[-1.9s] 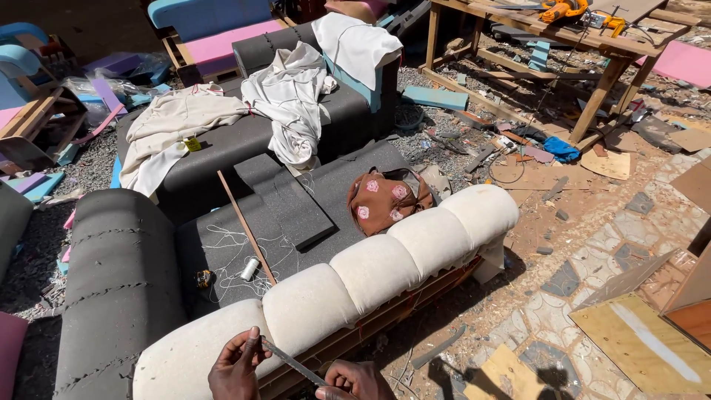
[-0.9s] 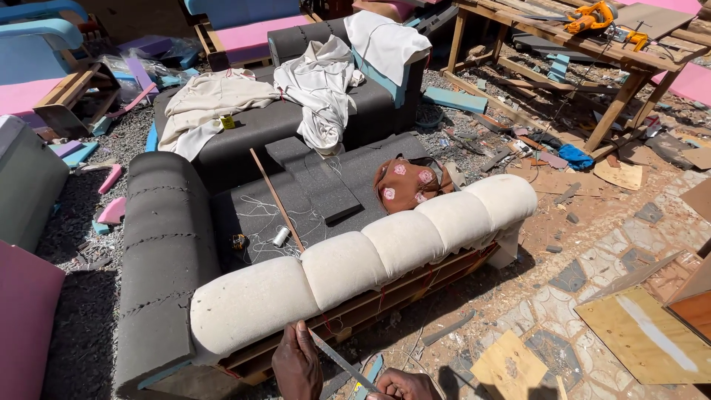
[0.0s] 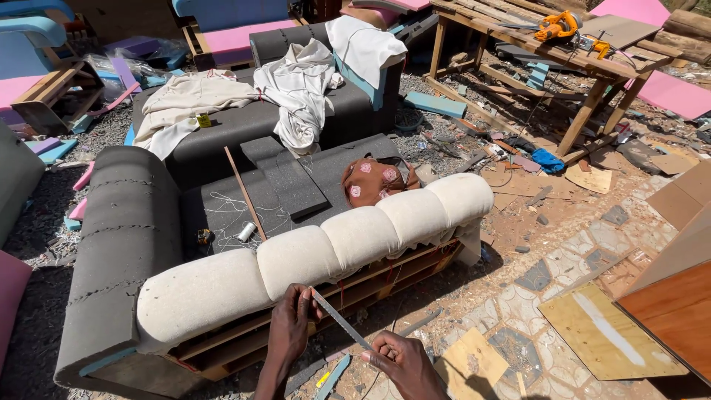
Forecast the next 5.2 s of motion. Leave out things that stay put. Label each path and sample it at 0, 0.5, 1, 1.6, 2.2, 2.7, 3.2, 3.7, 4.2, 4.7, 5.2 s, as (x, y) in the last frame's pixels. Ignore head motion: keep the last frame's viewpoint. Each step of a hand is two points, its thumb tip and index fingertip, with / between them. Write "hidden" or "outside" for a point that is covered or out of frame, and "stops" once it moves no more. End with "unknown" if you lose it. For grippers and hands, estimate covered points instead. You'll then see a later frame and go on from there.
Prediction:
hacksaw blade with orange ends: (354, 334) (351, 336) (344, 343) (363, 325) (350, 337) (355, 338) (360, 329) (361, 317) (391, 296) (381, 288) (381, 290)
left hand: (307, 290)/(314, 303) (303, 300)/(305, 312) (296, 302)/(298, 311) (314, 322)/(316, 339) (344, 321)/(340, 338) (347, 320)/(342, 346) (352, 320)/(355, 328) (353, 309)/(353, 323) (341, 304)/(342, 311) (368, 286)/(373, 279) (371, 283)/(373, 285)
right hand: (366, 349)/(372, 358) (363, 352)/(374, 359) (354, 358)/(362, 367) (365, 337)/(370, 349) (361, 346)/(362, 360) (362, 341)/(364, 361) (368, 334)/(366, 351) (371, 326)/(369, 343) (399, 309)/(395, 318) (394, 312)/(388, 311) (391, 314)/(388, 314)

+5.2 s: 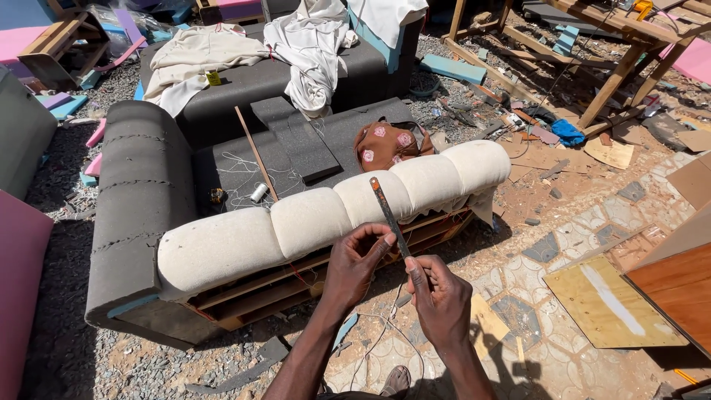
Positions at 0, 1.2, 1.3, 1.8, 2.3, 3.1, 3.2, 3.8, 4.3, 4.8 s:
hacksaw blade with orange ends: (402, 244) (392, 256) (392, 256) (395, 262) (395, 265) (386, 254) (387, 254) (378, 248) (372, 246) (373, 244)
left hand: (393, 236)/(395, 239) (388, 243)/(380, 265) (388, 243)/(380, 269) (394, 258)/(391, 271) (394, 258)/(387, 276) (393, 261)/(385, 265) (392, 260)/(387, 268) (388, 258)/(379, 267) (373, 248)/(376, 273) (377, 256)/(378, 260)
right hand: (411, 268)/(407, 268) (399, 274)/(394, 285) (400, 275)/(394, 286) (402, 278)/(396, 288) (402, 280)/(397, 292) (399, 284)/(395, 301) (399, 283)/(395, 301) (395, 285)/(390, 303) (392, 289)/(393, 318) (391, 288)/(397, 316)

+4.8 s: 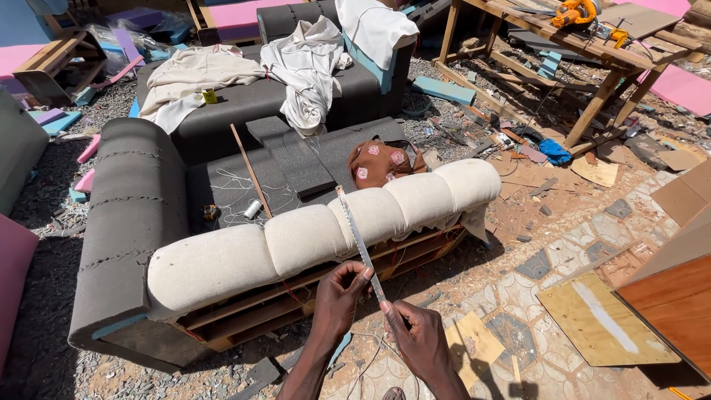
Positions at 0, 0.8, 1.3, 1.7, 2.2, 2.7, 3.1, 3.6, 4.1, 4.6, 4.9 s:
hacksaw blade with orange ends: (367, 261) (365, 264) (400, 258) (388, 248) (386, 252) (382, 248) (383, 255) (367, 267) (355, 274) (398, 257) (389, 257)
left hand: (371, 273)/(372, 277) (362, 265)/(366, 278) (363, 275)/(352, 273) (405, 286)/(390, 279) (387, 261)/(388, 292) (397, 274)/(388, 291) (386, 269)/(387, 293) (374, 269)/(371, 270) (351, 260)/(348, 286) (351, 267)/(345, 262) (369, 251)/(376, 246)
right hand: (385, 305)/(391, 334) (382, 302)/(385, 339) (408, 299)/(406, 328) (398, 308)/(394, 323) (389, 312)/(392, 328) (391, 309)/(395, 329) (386, 314)/(390, 329) (374, 318)/(379, 337) (365, 326)/(367, 344) (406, 312)/(400, 320) (400, 320)/(393, 316)

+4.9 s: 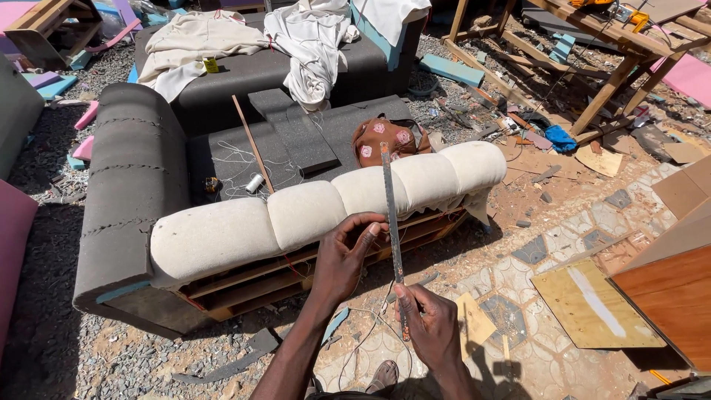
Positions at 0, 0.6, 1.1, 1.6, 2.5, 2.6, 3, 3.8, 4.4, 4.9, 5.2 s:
hacksaw blade with orange ends: (394, 233) (381, 243) (368, 249) (351, 256) (334, 267) (337, 264) (325, 271) (334, 268) (394, 244) (384, 235) (382, 231)
left hand: (378, 225)/(384, 221) (370, 216)/(375, 218) (355, 210)/(357, 225) (333, 208)/(337, 230) (308, 201)/(310, 222) (310, 205)/(310, 212) (292, 198)/(294, 231) (294, 213)/(302, 241) (317, 235)/(317, 253) (345, 219)/(358, 222) (363, 214)/(374, 216)
right hand: (402, 295)/(395, 291) (399, 299)/(389, 295) (386, 305)/(387, 321) (369, 313)/(375, 328) (360, 318)/(372, 332) (365, 314)/(370, 330) (358, 319)/(366, 333) (358, 310)/(362, 339) (399, 281)/(394, 309) (393, 295)/(389, 313) (393, 295)/(388, 304)

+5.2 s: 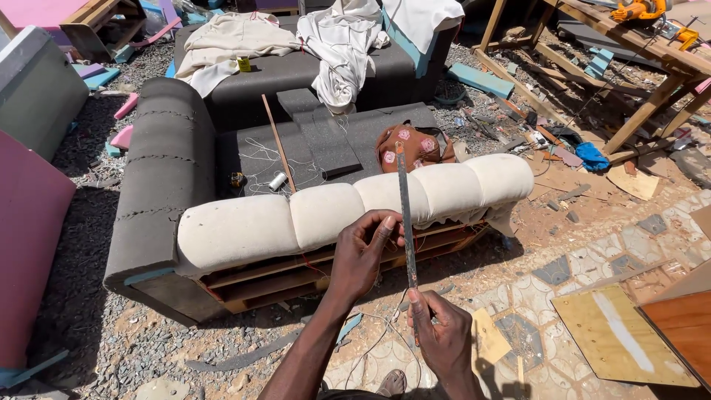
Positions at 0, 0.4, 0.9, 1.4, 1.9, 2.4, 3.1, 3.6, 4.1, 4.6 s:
hacksaw blade with orange ends: (409, 237) (405, 225) (391, 231) (385, 242) (378, 252) (376, 252) (369, 257) (374, 255) (377, 257) (359, 266)
left hand: (393, 218)/(403, 221) (399, 214)/(401, 218) (387, 206)/(384, 231) (382, 214)/(383, 225) (369, 217)/(383, 232) (363, 214)/(378, 225) (350, 211)/(362, 233) (362, 217)/(376, 223) (374, 226)/(374, 220) (350, 215)/(345, 246)
right hand: (414, 302)/(408, 310) (412, 297)/(405, 301) (401, 299)/(400, 310) (393, 304)/(391, 313) (385, 307)/(394, 322) (388, 305)/(388, 318) (382, 308)/(391, 323) (385, 304)/(388, 320) (388, 306)/(386, 316) (376, 316)/(384, 334)

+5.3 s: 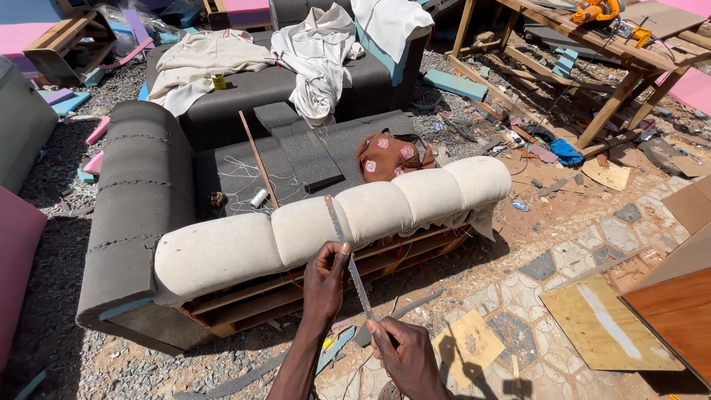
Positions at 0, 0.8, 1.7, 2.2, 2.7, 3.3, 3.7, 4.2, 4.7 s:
hacksaw blade with orange ends: (354, 274) (353, 275) (353, 278) (354, 279) (360, 279) (376, 270) (348, 299) (354, 298) (357, 315)
left hand: (348, 246)/(349, 264) (347, 249)/(345, 268) (346, 250)/(337, 275) (344, 248)/(343, 265) (357, 254)/(344, 279) (383, 288)/(380, 307) (337, 262)/(341, 274) (340, 254)/(338, 258) (319, 255)/(318, 280)
right hand: (372, 327)/(373, 347) (371, 322)/(374, 350) (370, 322)/(373, 349) (370, 321)/(374, 350) (376, 326)/(372, 348) (385, 309)/(382, 329) (359, 335)/(378, 356) (369, 339)/(392, 359) (375, 346)/(398, 367)

